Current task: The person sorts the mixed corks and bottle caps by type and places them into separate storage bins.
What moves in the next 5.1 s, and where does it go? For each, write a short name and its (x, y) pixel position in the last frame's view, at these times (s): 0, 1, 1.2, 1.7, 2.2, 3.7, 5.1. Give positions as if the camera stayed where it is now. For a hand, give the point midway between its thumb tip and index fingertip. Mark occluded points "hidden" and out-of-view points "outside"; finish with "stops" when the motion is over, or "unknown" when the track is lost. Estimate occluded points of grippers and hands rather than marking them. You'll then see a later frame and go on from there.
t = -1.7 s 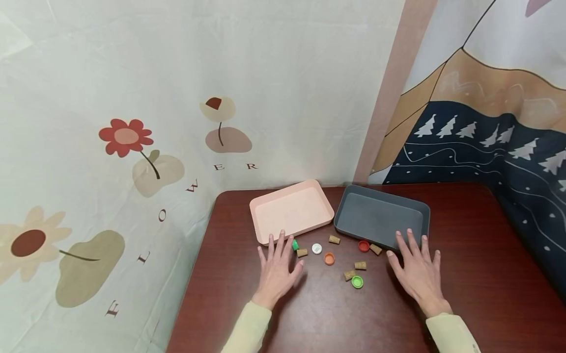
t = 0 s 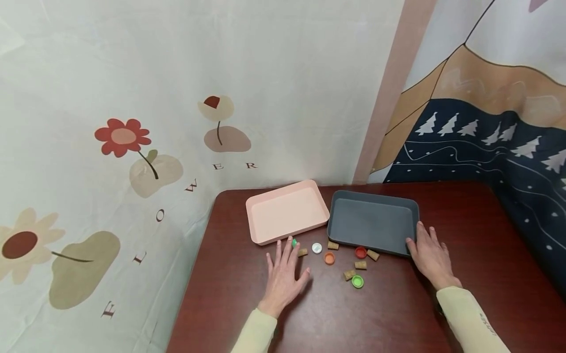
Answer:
lime green bottle cap: (357, 281) (357, 281) (357, 281) (357, 281) (356, 283) (386, 235) (383, 229)
left hand: (296, 257) (320, 250) stops
right hand: (406, 231) (388, 240) (377, 251) (354, 281) (346, 285) (379, 238) (377, 229)

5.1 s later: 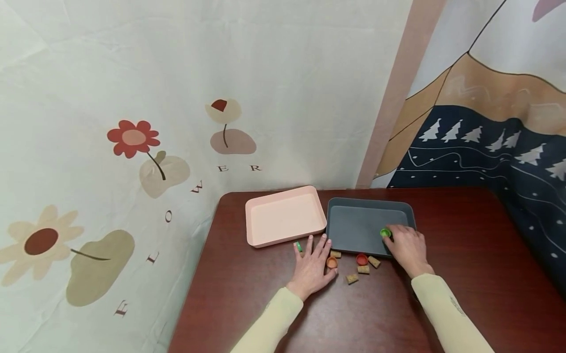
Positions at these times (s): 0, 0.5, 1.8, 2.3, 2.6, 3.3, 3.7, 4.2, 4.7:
dark green bottle cap: (298, 247) (298, 247) (298, 247) (298, 247) (298, 247) (296, 248) (309, 244) (335, 240) (350, 232)
right hand: (379, 233) (397, 238) (403, 240) stops

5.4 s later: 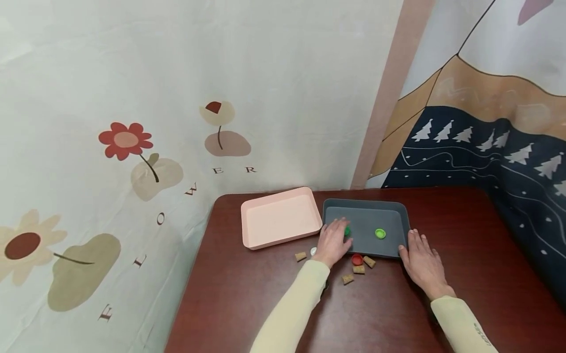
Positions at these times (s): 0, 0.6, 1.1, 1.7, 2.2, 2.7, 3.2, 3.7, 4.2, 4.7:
white bottle cap: (314, 251) (314, 251) (314, 251) (314, 251) (314, 251) (317, 255) (315, 257) (318, 255) (332, 250) (351, 239)
left hand: (344, 231) (329, 234) (313, 244) (311, 255) (311, 254) (309, 258) (307, 258) (311, 256) (327, 250) (345, 240)

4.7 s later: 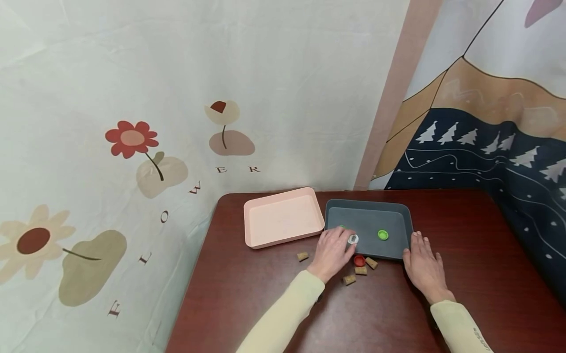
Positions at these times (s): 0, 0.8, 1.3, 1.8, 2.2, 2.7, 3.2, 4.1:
left hand: (348, 241) (351, 238) (349, 238) (339, 238) (332, 244) (326, 253) (322, 257) (323, 263)

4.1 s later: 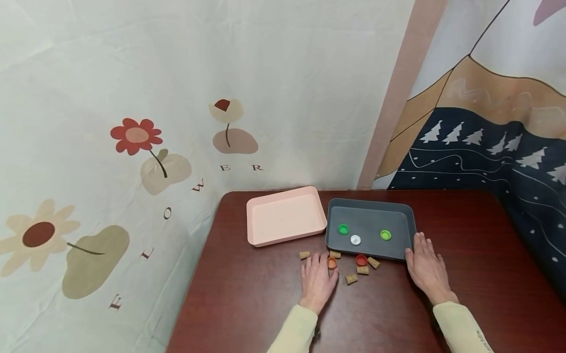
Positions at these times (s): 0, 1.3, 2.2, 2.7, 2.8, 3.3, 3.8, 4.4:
orange bottle cap: (332, 263) (331, 261) (336, 246) (344, 239) (350, 237) (368, 239) stops
left hand: (325, 262) (323, 262) (330, 247) (338, 240) (343, 239) (363, 239) (361, 238) (357, 234)

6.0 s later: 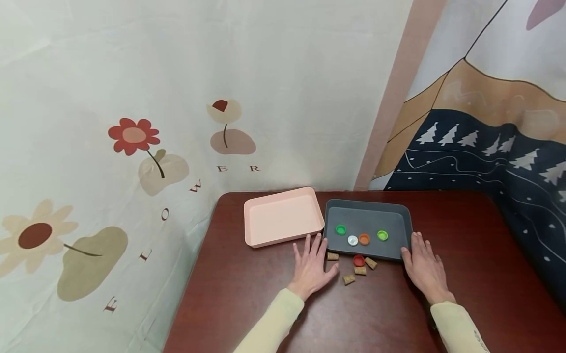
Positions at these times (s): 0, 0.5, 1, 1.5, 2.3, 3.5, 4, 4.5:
right hand: (402, 242) (398, 248) (396, 242) (378, 249) (356, 263) (349, 261) stops

